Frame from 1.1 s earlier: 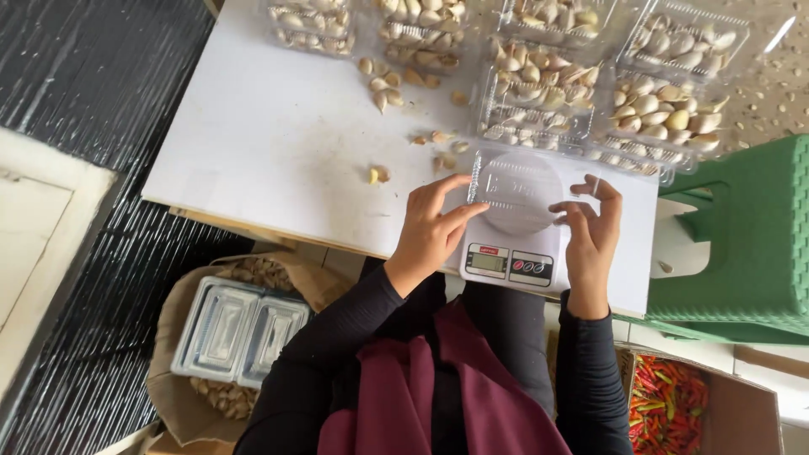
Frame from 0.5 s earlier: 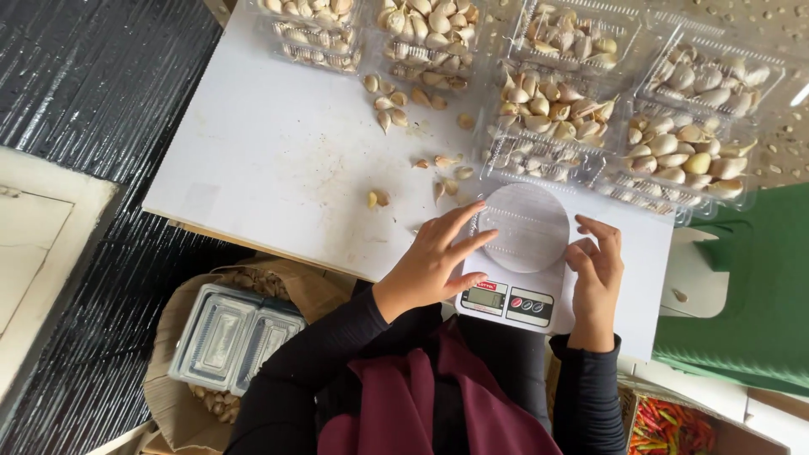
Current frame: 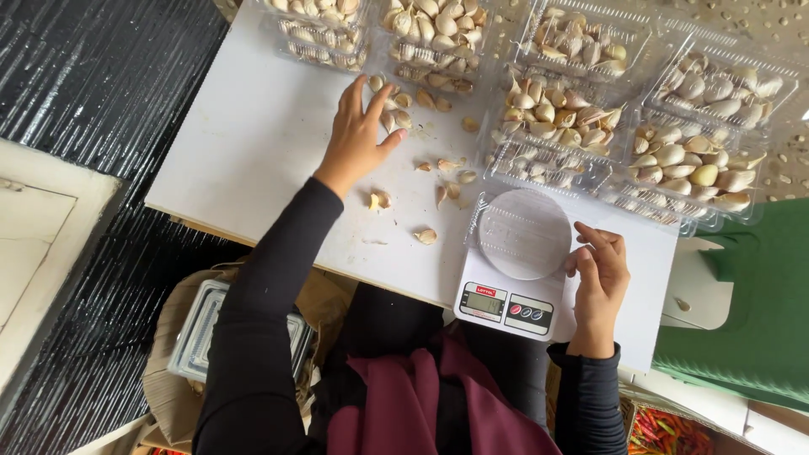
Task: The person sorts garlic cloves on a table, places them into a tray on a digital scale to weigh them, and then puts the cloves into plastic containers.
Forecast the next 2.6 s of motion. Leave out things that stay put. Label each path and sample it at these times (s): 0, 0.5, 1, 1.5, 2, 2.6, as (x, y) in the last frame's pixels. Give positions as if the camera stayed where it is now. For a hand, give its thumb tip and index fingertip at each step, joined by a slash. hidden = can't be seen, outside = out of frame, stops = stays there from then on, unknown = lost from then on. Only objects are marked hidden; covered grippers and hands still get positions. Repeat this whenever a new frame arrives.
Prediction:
handful of garlic cloves: (393, 109) (398, 110) (399, 118) (403, 126) hidden hidden
left hand: (401, 131)/(390, 87) (420, 138)/(405, 102) (425, 133)/(411, 84) (416, 140)/(410, 98) (432, 142)/(436, 103) (447, 158)/(442, 135)

